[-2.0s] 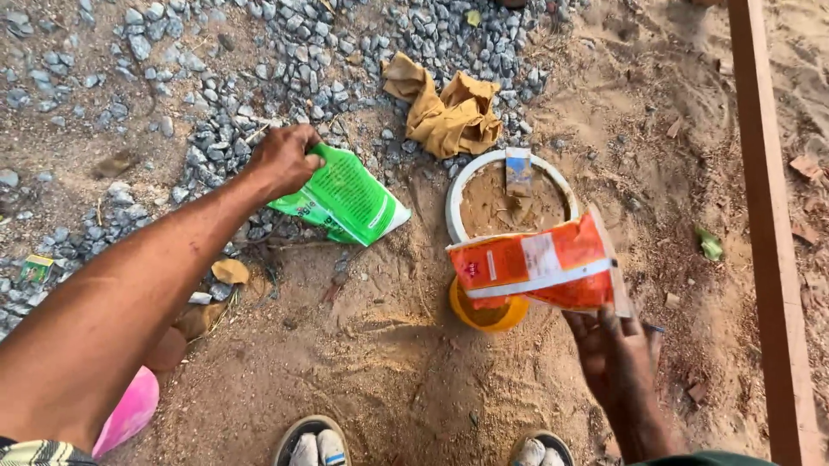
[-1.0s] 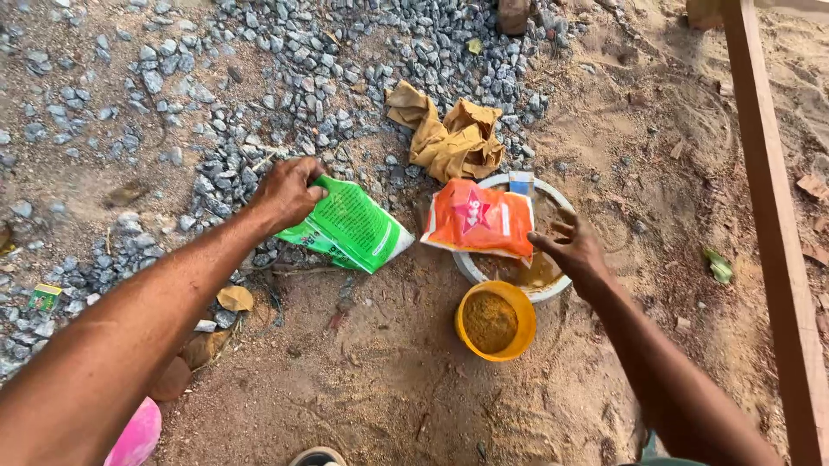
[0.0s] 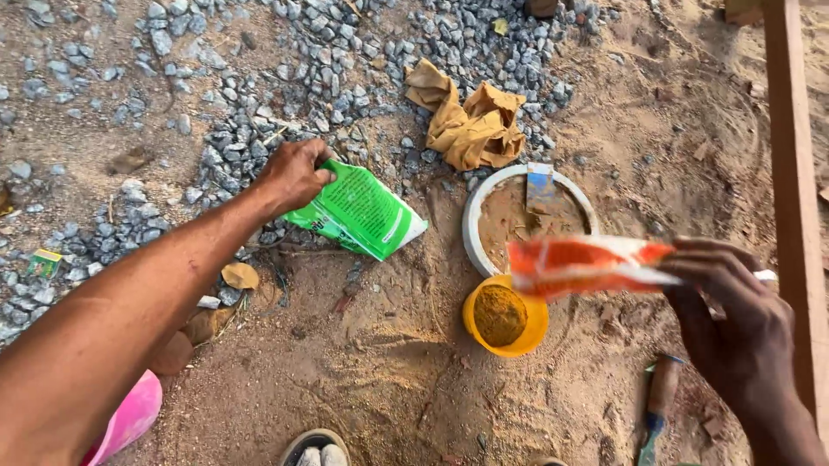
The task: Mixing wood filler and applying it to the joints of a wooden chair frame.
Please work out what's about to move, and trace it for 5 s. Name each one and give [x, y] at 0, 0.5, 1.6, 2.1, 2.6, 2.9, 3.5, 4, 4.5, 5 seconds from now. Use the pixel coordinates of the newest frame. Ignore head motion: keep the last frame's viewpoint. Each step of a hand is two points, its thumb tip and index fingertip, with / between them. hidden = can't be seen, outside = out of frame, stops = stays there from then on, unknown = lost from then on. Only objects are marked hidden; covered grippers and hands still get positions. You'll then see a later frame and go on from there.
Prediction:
green and white lime adhesive pouch: [359, 211] [358, 218] [417, 212] [673, 405] [664, 408] [635, 372] [607, 347] [608, 332] [610, 312] [602, 297]
orange 446 powder packet: [598, 265] [602, 350] [757, 285] stops
left hand: [331, 176]/[328, 175] [328, 181]/[324, 174] [418, 152]/[412, 164] [787, 359]/outside [772, 393]/[766, 391] [712, 318]/[703, 319] [620, 283]/[599, 250] [597, 273]/[586, 251] [593, 250]/[575, 248] [576, 236]/[562, 237]
right hand: [663, 278]/[666, 260] [596, 373]/[581, 357] [618, 275]/[593, 264] [645, 350]/[559, 320] [662, 441]/[596, 394] [675, 381]/[610, 329] [665, 372]/[648, 347] [669, 366]/[657, 332] [714, 322]/[662, 301] [696, 291]/[647, 279]

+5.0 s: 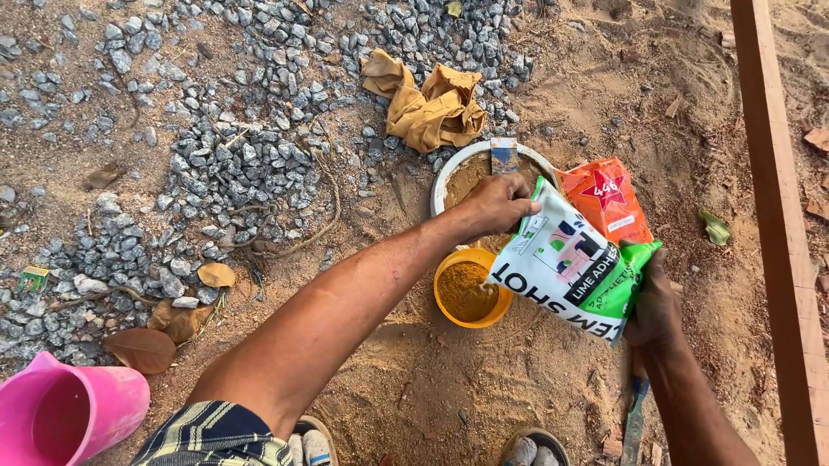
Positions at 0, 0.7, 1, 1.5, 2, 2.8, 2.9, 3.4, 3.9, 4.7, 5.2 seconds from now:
green and white lime adhesive pouch: [573, 265] [576, 228] [578, 219] [603, 224] [601, 251] [571, 244] [575, 238] [587, 227] [585, 227] [586, 223] [577, 241]
left hand: [538, 206]/[527, 209] [522, 198]/[512, 199] [530, 192]/[520, 193] [562, 190]/[550, 191] [603, 185]/[592, 187] [580, 165]/[571, 168] [577, 166]/[566, 170] [559, 188]/[544, 192] [536, 207]/[521, 213] [538, 196]/[525, 204] [594, 170]/[576, 173]
right hand: [664, 251]/[619, 244] [661, 172]/[630, 183] [665, 162]/[639, 178] [696, 169]/[657, 185] [633, 233]/[605, 228] [608, 215]/[560, 213] [631, 211]/[572, 206] [658, 191]/[634, 192] [665, 182]/[645, 189] [665, 178]/[643, 185] [598, 213]/[575, 211]

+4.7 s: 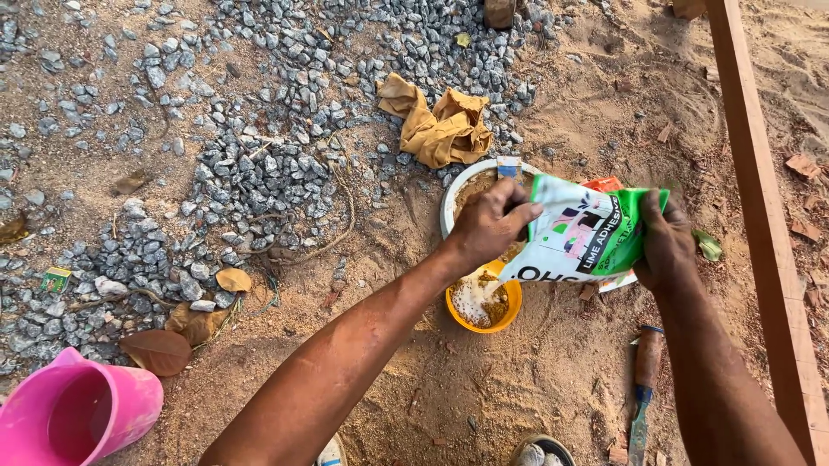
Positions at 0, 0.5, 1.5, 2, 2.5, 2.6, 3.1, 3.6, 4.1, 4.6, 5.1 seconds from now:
green and white lime adhesive pouch: [583, 233] [574, 251] [568, 245] [545, 222] [514, 213] [508, 208] [489, 211] [492, 214] [404, 187] [270, 220] [204, 232]
left hand: [538, 207]/[526, 214] [589, 183]/[572, 187] [611, 176]/[590, 181] [571, 146]/[552, 155] [517, 135]/[510, 143] [510, 136]/[503, 142] [489, 150]/[486, 151] [476, 149]/[464, 154] [356, 167]/[358, 184] [248, 194]/[237, 199] [168, 210]/[152, 199]
right hand: [653, 192]/[633, 199] [593, 226]/[571, 225] [610, 213]/[600, 207] [560, 241]/[585, 238] [534, 220]/[550, 225] [526, 218]/[542, 225] [497, 233]/[518, 235] [511, 218]/[518, 216] [413, 153]/[419, 149] [269, 170]/[276, 164] [536, 50]/[535, 44]

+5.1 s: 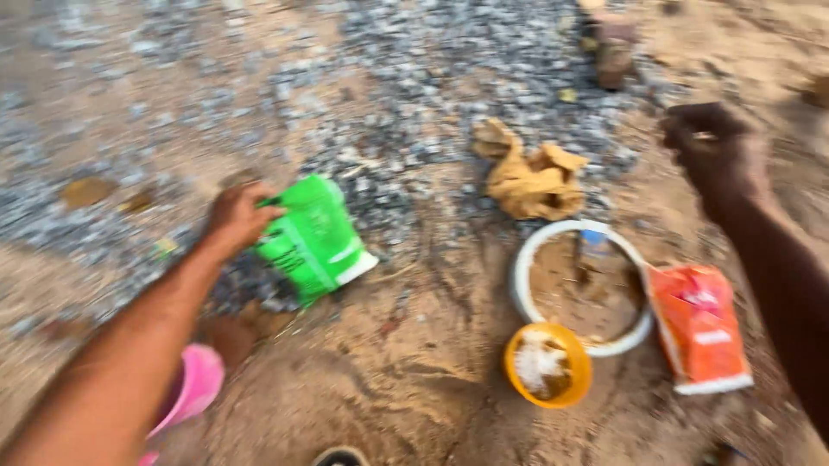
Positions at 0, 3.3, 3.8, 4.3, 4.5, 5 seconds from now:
green and white lime adhesive pouch: [311, 239] [336, 242] stops
wooden-handled chisel: hidden hidden hidden hidden [691, 359] [789, 313]
left hand: [286, 214]/[276, 202] [91, 363]/[85, 365] [65, 357]/[70, 369] [279, 257]/[285, 257] [447, 301]/[467, 312] [603, 327]/[586, 342]

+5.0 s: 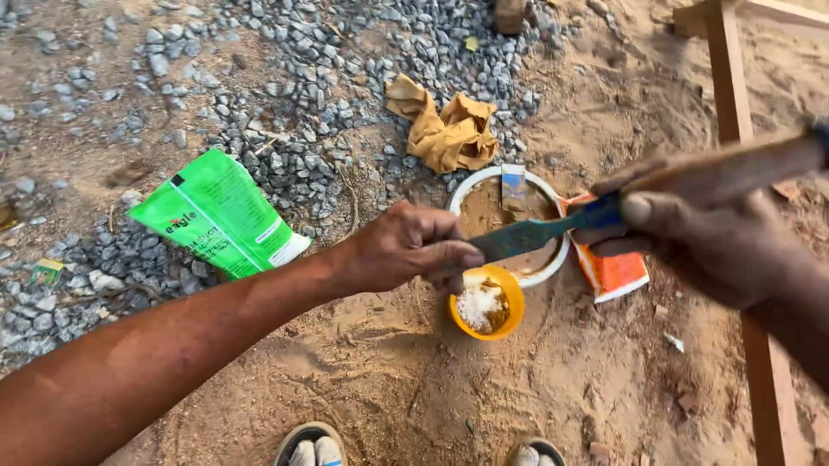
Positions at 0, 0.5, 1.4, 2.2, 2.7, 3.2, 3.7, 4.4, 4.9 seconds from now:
wooden-handled chisel: [609, 210] [533, 354] [587, 279] [534, 288] [532, 289] [525, 284] [523, 290] [541, 304] [543, 282]
left hand: [469, 255]/[460, 271] [424, 439]/[416, 444] [352, 372]/[338, 359] outside/[278, 410] [318, 457]/[287, 414] [468, 358]/[441, 284] [504, 357]/[461, 265] [507, 343]/[463, 263] [505, 341]/[466, 265]
right hand: [639, 197]/[611, 193] [538, 345]/[524, 342] [571, 296]/[562, 281] [530, 310]/[519, 293] [523, 310]/[506, 285] [516, 306]/[510, 294] [511, 313]/[508, 304] [526, 326]/[522, 319] [532, 300]/[524, 284]

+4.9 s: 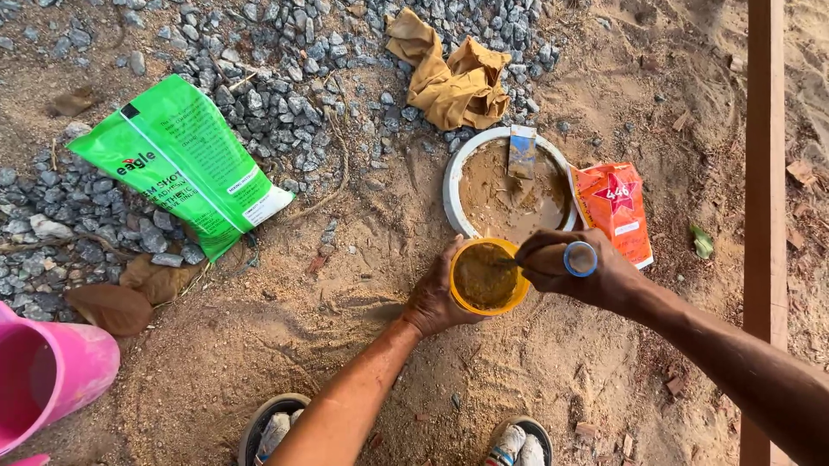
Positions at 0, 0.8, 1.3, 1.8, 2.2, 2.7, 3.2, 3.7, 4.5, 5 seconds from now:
yellow plastic cup: [488, 276] [487, 275] [486, 275] [489, 274] [488, 274] [492, 274] [492, 276] [484, 279] [434, 203] [453, 225]
wooden-handled chisel: [541, 261] [534, 267] [535, 285] [543, 267] [526, 282] [549, 282] [528, 256] [530, 257] [461, 161] [505, 197]
left hand: [491, 319]/[459, 237] [490, 319]/[459, 238] [491, 317]/[460, 237] [491, 317]/[458, 236] [493, 318]/[461, 237] [494, 314]/[460, 234] [492, 317]/[458, 237] [490, 320]/[450, 243] [444, 249]/[394, 172] [459, 267]/[415, 191]
right hand: [528, 280]/[520, 262] [523, 289]/[512, 268] [518, 302]/[518, 293] [529, 289]/[521, 266] [509, 301]/[512, 293] [535, 301]/[527, 280] [511, 274]/[511, 258] [514, 278]/[510, 263] [444, 185]/[446, 172] [498, 222]/[506, 210]

